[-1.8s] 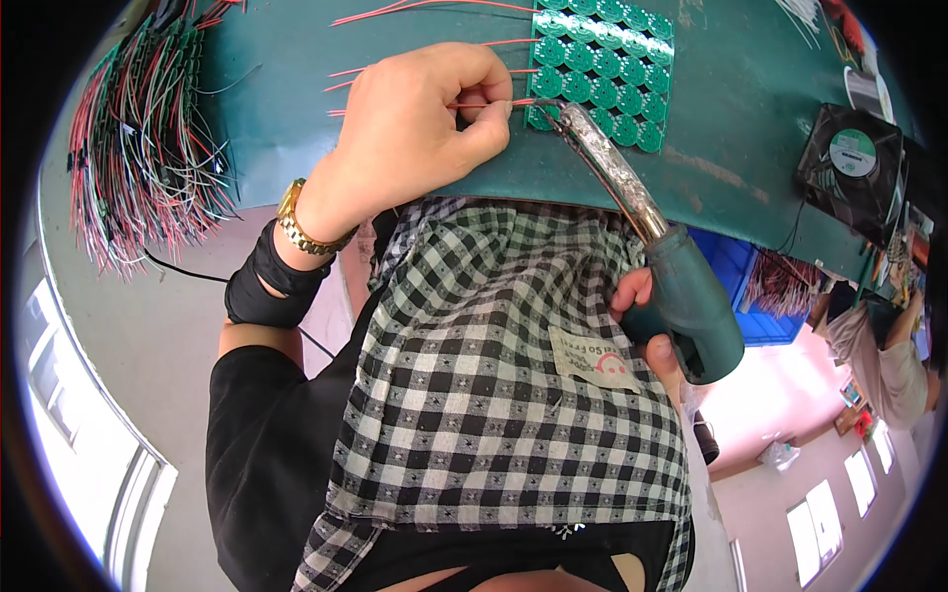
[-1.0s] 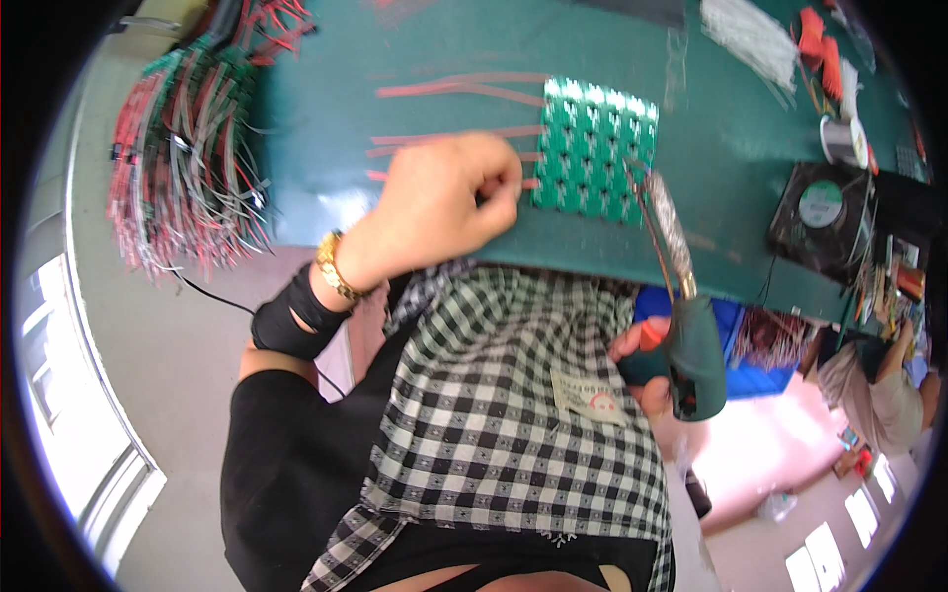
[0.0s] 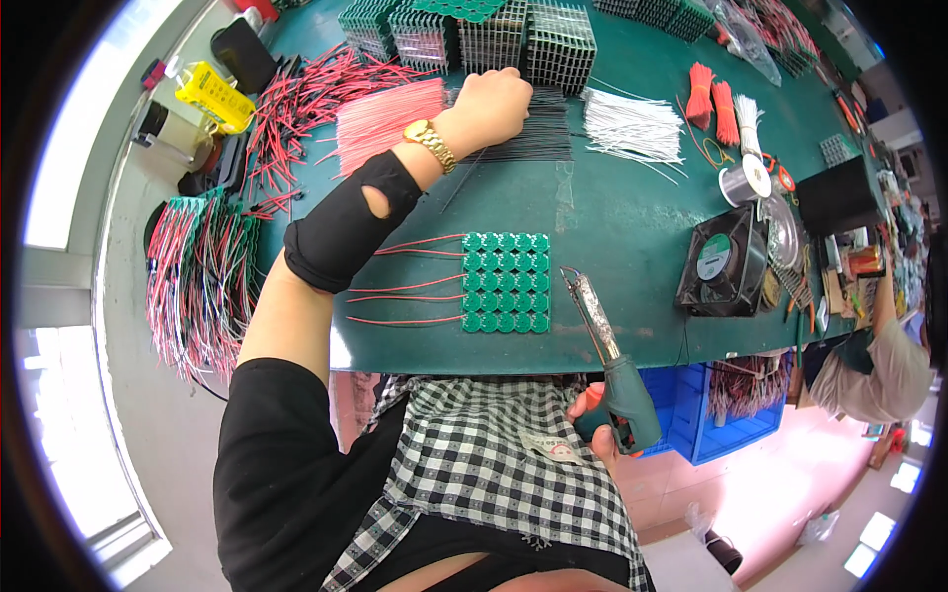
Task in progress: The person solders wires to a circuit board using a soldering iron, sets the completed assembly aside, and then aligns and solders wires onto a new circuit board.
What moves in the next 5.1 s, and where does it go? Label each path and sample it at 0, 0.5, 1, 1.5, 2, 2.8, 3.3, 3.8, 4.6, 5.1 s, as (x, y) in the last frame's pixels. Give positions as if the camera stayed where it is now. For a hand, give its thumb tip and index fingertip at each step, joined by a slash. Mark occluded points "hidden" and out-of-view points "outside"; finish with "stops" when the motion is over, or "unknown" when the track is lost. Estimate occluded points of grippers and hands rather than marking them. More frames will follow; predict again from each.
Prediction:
green soldering gun: (619, 371) (631, 375) (622, 355) (590, 321) (590, 330) (570, 321) (599, 335) (592, 348) (583, 343) (605, 352)
bunch of black wires: (526, 112) (570, 135) (503, 179) (456, 232) (460, 233) (468, 235) (467, 235) (466, 250) (468, 246) (448, 240)
left hand: (519, 113)/(514, 106) (557, 126)/(551, 115) (497, 186)/(501, 178) (464, 238)/(463, 230) (469, 236)/(464, 232) (474, 244)/(468, 234) (471, 240)/(467, 231) (468, 260)/(463, 250) (474, 253)/(468, 244) (468, 262)/(467, 249)
right hand: (599, 437)/(593, 384) (611, 434)/(604, 385) (610, 425)/(594, 374) (590, 390)/(566, 344) (573, 406)/(568, 351) (560, 390)/(550, 368) (580, 399)/(569, 358) (576, 418)/(568, 369) (564, 412)/(553, 378) (590, 424)/(587, 368)

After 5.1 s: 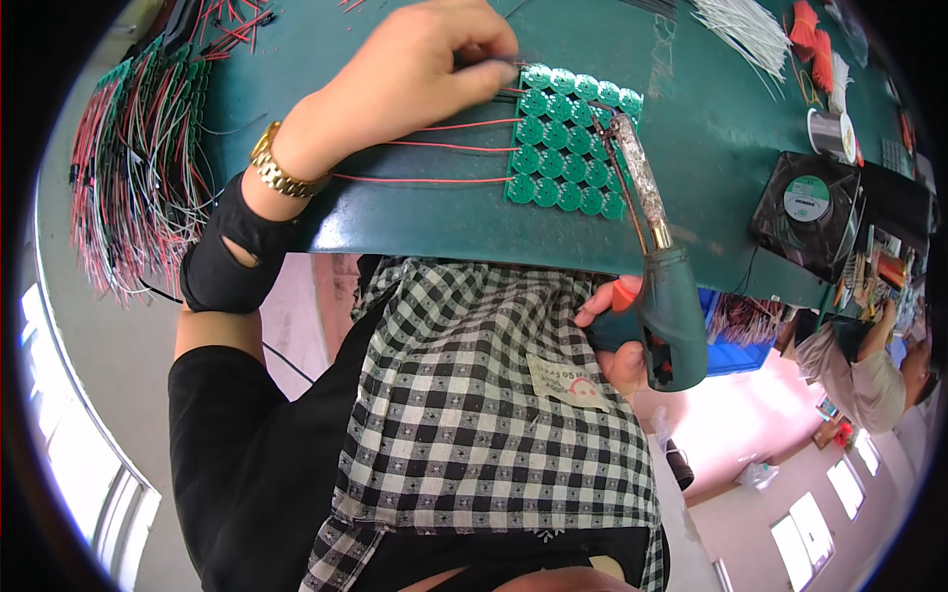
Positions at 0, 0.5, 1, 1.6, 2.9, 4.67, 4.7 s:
green soldering gun: (667, 263) (638, 266) (639, 266) (632, 262) (666, 289) (682, 299) (681, 300)
bunch of black wires: (481, 58) (482, 104) (495, 112) (490, 108) (450, 120) (465, 145) (462, 146)
left hand: (512, 94)/(515, 74) (493, 118)/(484, 108) (502, 127)/(501, 111) (499, 123)/(493, 110) (471, 130)/(475, 118) (468, 155)/(468, 146) (470, 156)/(470, 146)
right hand: (634, 357)/(635, 273) (619, 349)/(589, 293) (622, 350)/(598, 293) (600, 349)/(600, 297) (653, 377)/(638, 297) (655, 379)/(648, 302) (656, 379)/(648, 303)

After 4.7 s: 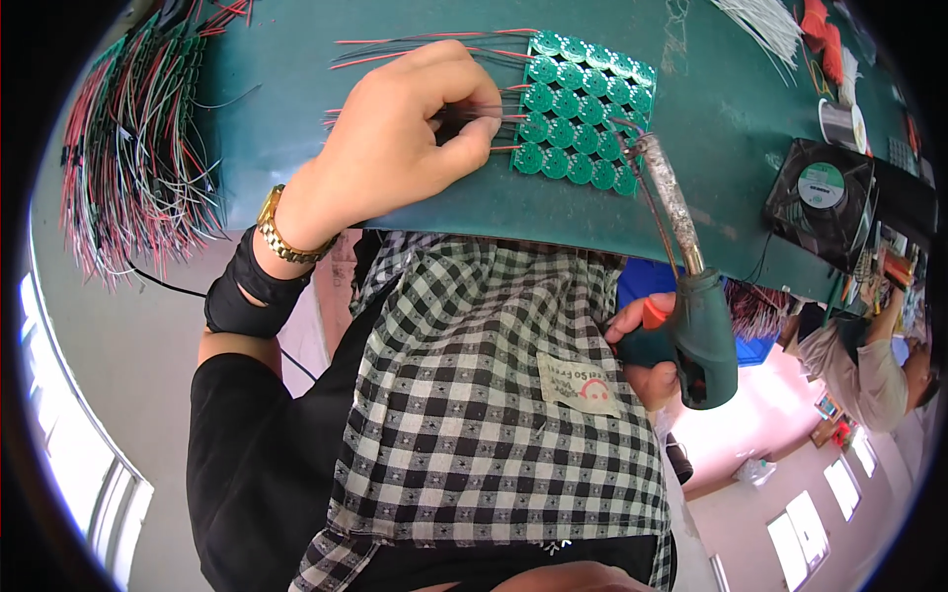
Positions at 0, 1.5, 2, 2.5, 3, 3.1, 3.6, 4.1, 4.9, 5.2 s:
green soldering gun: (699, 286) (653, 271) (673, 276) (660, 271) (687, 266) (689, 266) (729, 300) (713, 300) (717, 290) (704, 263)
bunch of black wires: (468, 114) (474, 139) (471, 144) (469, 141) (484, 148) (452, 87) outside hidden hidden hidden
bunch of white wires: (761, 25) (761, 25) (761, 25) (761, 25) (761, 25) (761, 25) (761, 25) (784, 12) hidden outside
left hand: (477, 125)/(476, 115) (481, 145)/(478, 131) (477, 141)/(472, 136) (479, 148)/(473, 133) (474, 150)/(498, 143) (448, 83)/(470, 76) outside (768, 6)/outside outside outside
right hand: (674, 370)/(663, 289) (636, 365)/(610, 299) (670, 361)/(636, 289) (652, 359)/(632, 284) (661, 354)/(648, 276) (658, 358)/(651, 276) (689, 387)/(687, 297) (669, 371)/(679, 297) (666, 358)/(670, 287) (668, 351)/(665, 273)

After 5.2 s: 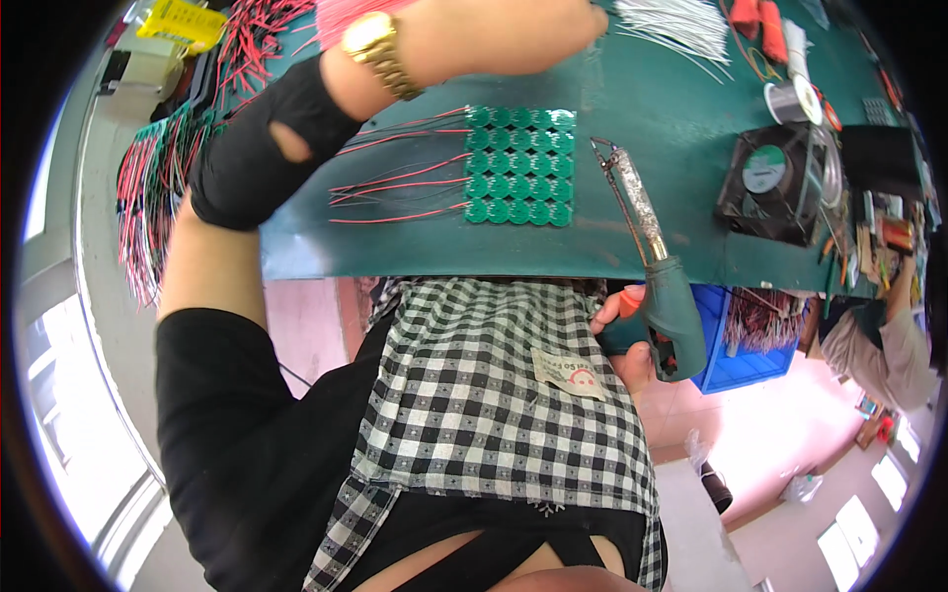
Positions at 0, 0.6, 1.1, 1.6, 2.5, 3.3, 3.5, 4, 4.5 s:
green soldering gun: (662, 269) (622, 224) (616, 222) (635, 236) (623, 253) (605, 244) stops
bunch of white wires: (603, 24) (464, 92) (477, 96) (474, 94) (460, 101) (473, 117) stops
left hand: (561, 32)/(550, 31) (478, 113)/(474, 109) (486, 116)/(477, 114) (486, 117)/(477, 113) (477, 113)/(478, 106) (486, 137)/(484, 126) stops
right hand: (638, 349)/(633, 286) (619, 308)/(592, 254) (598, 307)/(590, 264) (603, 319)/(603, 261) (589, 315)/(588, 275) (584, 308)/(574, 286) (576, 310)/(570, 288) stops

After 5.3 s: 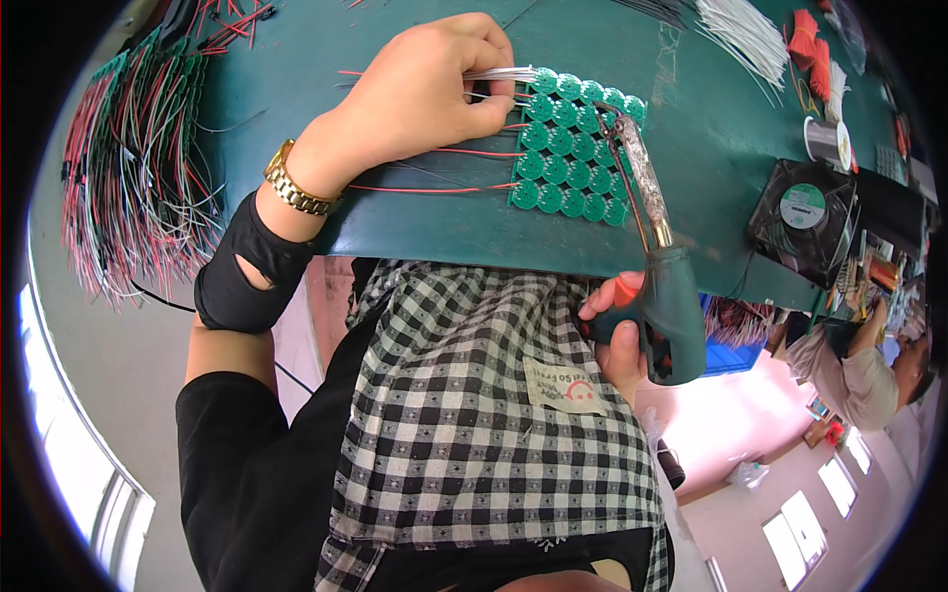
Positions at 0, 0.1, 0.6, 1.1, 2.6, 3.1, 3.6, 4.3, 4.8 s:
green soldering gun: (670, 262) (670, 260) (678, 285) (629, 285) (669, 290) (646, 301) (626, 297) (652, 301) (650, 306)
bunch of white wires: (498, 74) (497, 72) (452, 17) (479, 117) (480, 114) (486, 156) (479, 146) (480, 141) (466, 114)
left hand: (496, 95)/(494, 82) (495, 97)/(494, 83) (455, 34)/(475, 19) (487, 129)/(483, 122) (473, 130)/(466, 123) (484, 166)/(483, 156) (470, 165)/(462, 160) (474, 160)/(468, 159) (463, 133)/(477, 112)
right hand: (620, 329)/(632, 270) (625, 327)/(634, 268) (637, 346)/(647, 289) (593, 342)/(588, 318) (619, 358)/(632, 296) (620, 369)/(606, 310) (597, 356)/(585, 328) (613, 367)/(599, 318) (616, 371)/(609, 314)

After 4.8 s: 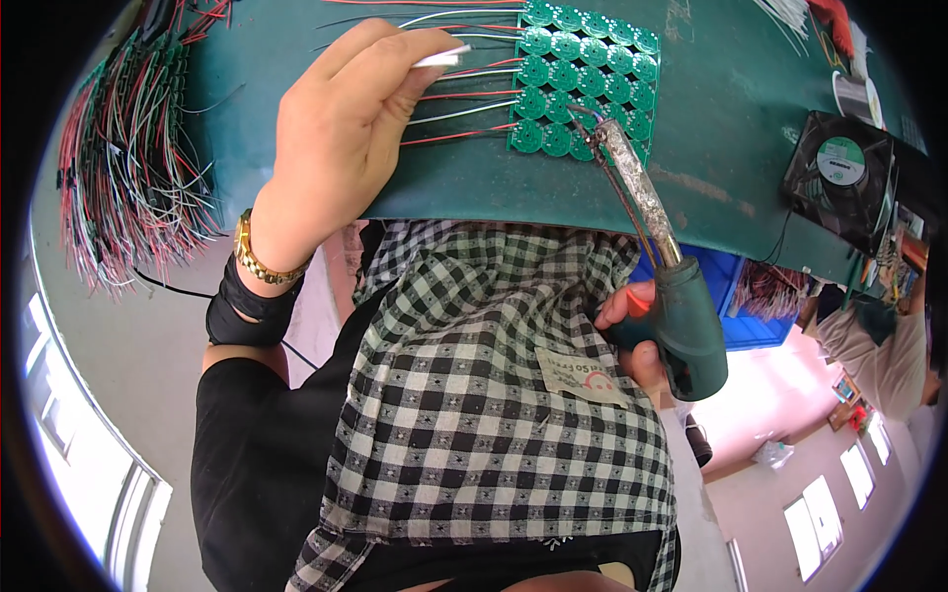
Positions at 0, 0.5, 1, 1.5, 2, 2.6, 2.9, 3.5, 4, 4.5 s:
green soldering gun: (677, 275) (676, 279) (682, 279) (681, 276) (664, 278) (682, 279) (693, 284) (685, 284) (678, 293) (663, 289)
bunch of white wires: (438, 59) (468, 126) (464, 110) (459, 129) (468, 131) (467, 130) (467, 129) (506, 129) (490, 133) (489, 131)
left hand: (437, 81)/(450, 55) (469, 138)/(473, 118) (463, 123)/(463, 105) (466, 138)/(459, 133) (466, 142)/(456, 137) (465, 135)/(461, 131) (464, 137)/(458, 129) (493, 137)/(496, 125) stops
right hand: (637, 352)/(630, 284) (642, 365)/(629, 288) (657, 360)/(640, 289) (654, 364)/(633, 287) (630, 354)/(624, 296) (643, 361)/(638, 295) (655, 365)/(639, 292) (646, 358)/(647, 288) (641, 371)/(643, 296) (635, 366)/(626, 309)

